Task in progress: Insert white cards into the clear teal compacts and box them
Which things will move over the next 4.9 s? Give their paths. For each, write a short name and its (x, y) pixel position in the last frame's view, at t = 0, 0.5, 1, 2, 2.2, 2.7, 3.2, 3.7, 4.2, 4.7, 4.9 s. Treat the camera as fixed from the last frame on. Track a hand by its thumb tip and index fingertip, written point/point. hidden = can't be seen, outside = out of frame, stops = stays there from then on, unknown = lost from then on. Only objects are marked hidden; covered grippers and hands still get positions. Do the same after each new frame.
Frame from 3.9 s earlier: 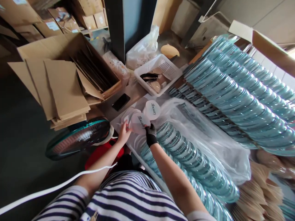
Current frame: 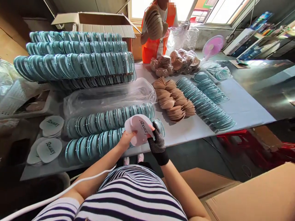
stack of white Sbeauty cards: (136, 130) (147, 117) (156, 116) (158, 117) (157, 119) (146, 116) (146, 118) (146, 118) (147, 118) (146, 118) (146, 122)
white Sbeauty card: (143, 127) (172, 135) (161, 134) hidden hidden hidden hidden hidden hidden hidden hidden
white Sbeauty card: hidden hidden hidden hidden (160, 118) (165, 136) (158, 142) (155, 138) hidden hidden hidden
left hand: (138, 131)/(139, 128) (145, 120)/(145, 118) (155, 119)/(155, 117) (158, 118)/(156, 116) (157, 121)/(156, 118) (146, 120)/(145, 117) (145, 119)/(144, 117) (145, 120)/(144, 117) (146, 120)/(145, 117) (146, 120)/(145, 117) (145, 123)/(145, 121)
right hand: (149, 133)/(150, 124) (178, 139)/(176, 139) (164, 136)/(165, 137) (164, 130)/(163, 132) (170, 123)/(171, 119) (168, 141)/(167, 139) (160, 145)/(159, 146) (156, 139)/(155, 140) (150, 135)/(150, 136) (156, 128)/(156, 129) (157, 126)/(159, 120)

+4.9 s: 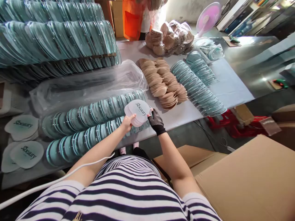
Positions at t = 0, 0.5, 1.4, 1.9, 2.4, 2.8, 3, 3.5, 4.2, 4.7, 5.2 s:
stack of white Sbeauty cards: (137, 112) (128, 107) (129, 108) (127, 108) (126, 108) (127, 108) (127, 108) (119, 116) (115, 113) stops
white Sbeauty card: (140, 109) (149, 127) (138, 124) hidden hidden hidden hidden hidden hidden hidden hidden
white Sbeauty card: hidden hidden hidden hidden hidden hidden hidden (125, 112) (130, 131) (129, 127) hidden
left hand: (136, 114)/(136, 111) (128, 111)/(126, 107) (127, 111)/(127, 108) (125, 111)/(125, 108) (125, 111)/(125, 108) (126, 111)/(125, 108) (126, 111)/(125, 108) (122, 118)/(121, 115) (114, 116)/(114, 112) stops
right hand: (149, 115)/(150, 108) (152, 132)/(152, 130) (139, 126)/(139, 126) (138, 126)/(139, 127) (137, 129)/(136, 129) (134, 124)/(131, 127) (132, 127)/(133, 129) (129, 117)/(127, 113) (131, 135)/(133, 135) (130, 130)/(131, 131) (129, 127)/(129, 128)

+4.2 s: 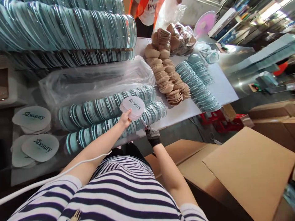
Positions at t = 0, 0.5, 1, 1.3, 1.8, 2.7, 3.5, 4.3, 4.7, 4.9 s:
stack of white Sbeauty cards: (132, 107) (133, 108) (132, 107) (133, 107) (133, 108) (128, 109) (123, 109) (124, 110) (120, 114) (118, 112)
white Sbeauty card: hidden hidden hidden hidden hidden (133, 104) (135, 125) hidden hidden hidden
white Sbeauty card: hidden hidden hidden hidden hidden hidden hidden hidden (125, 110) (136, 110)
left hand: (132, 110)/(130, 106) (131, 110)/(131, 106) (131, 109)/(130, 106) (131, 109)/(130, 106) (132, 110)/(130, 107) (130, 110)/(129, 106) (122, 111)/(121, 108) (124, 111)/(122, 108) (123, 115)/(122, 112) (119, 113)/(117, 110)
right hand: (147, 129)/(147, 128) (145, 124)/(145, 125) (144, 121)/(143, 122) (143, 123)/(142, 124) (146, 125)/(144, 125) (139, 112)/(141, 102) (138, 130)/(139, 128) (136, 125)/(134, 125) (130, 116)/(130, 111) (137, 120)/(136, 119)

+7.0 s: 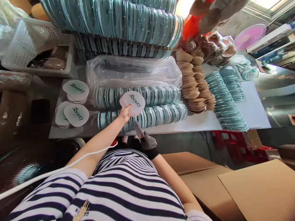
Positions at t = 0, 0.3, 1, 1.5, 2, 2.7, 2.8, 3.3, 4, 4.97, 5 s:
stack of white Sbeauty cards: (132, 103) (132, 104) (130, 104) (133, 106) (120, 103) (119, 104) (119, 104) (117, 103) (119, 107) (108, 107) (108, 107)
white Sbeauty card: hidden hidden hidden (136, 103) (134, 134) (129, 125) hidden hidden hidden hidden hidden
white Sbeauty card: hidden hidden hidden hidden hidden hidden hidden hidden (121, 104) (119, 128) (120, 128)
left hand: (132, 104)/(129, 100) (131, 104)/(130, 101) (129, 104)/(127, 101) (133, 107)/(132, 104) (120, 103)/(118, 100) (117, 104)/(116, 101) (117, 104)/(116, 101) (115, 104)/(116, 101) (119, 108)/(117, 104) (106, 107)/(105, 104) (105, 107)/(105, 104)
right hand: (142, 137)/(141, 133) (138, 129)/(139, 129) (133, 126)/(132, 125) (144, 110)/(145, 103) (138, 137)/(137, 131) (129, 128)/(129, 128) (128, 128)/(127, 128) (127, 128)/(126, 129) (133, 108)/(135, 100) (120, 131)/(122, 130) (121, 131)/(122, 130)

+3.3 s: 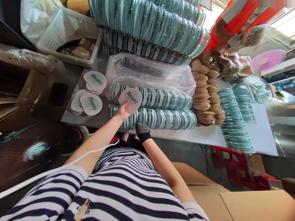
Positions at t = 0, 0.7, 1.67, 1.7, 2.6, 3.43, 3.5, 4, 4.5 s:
stack of white Sbeauty cards: (130, 100) (133, 104) (122, 102) (122, 102) (121, 102) (86, 100) stops
white Sbeauty card: hidden (136, 101) (128, 125) (129, 125) hidden hidden hidden hidden hidden
white Sbeauty card: hidden hidden hidden hidden (122, 100) (134, 121) (134, 122) (119, 119) (118, 119)
left hand: (130, 100)/(130, 98) (133, 105)/(132, 101) (121, 101)/(119, 98) (120, 101)/(119, 98) (121, 102)/(119, 100) (88, 102)/(70, 94) (87, 104)/(65, 95) (115, 111)/(114, 107) (115, 109)/(115, 105)
right hand: (135, 126)/(134, 127) (147, 107)/(149, 101) (129, 127)/(130, 127) (130, 128)/(130, 127) (127, 120)/(127, 121) unknown

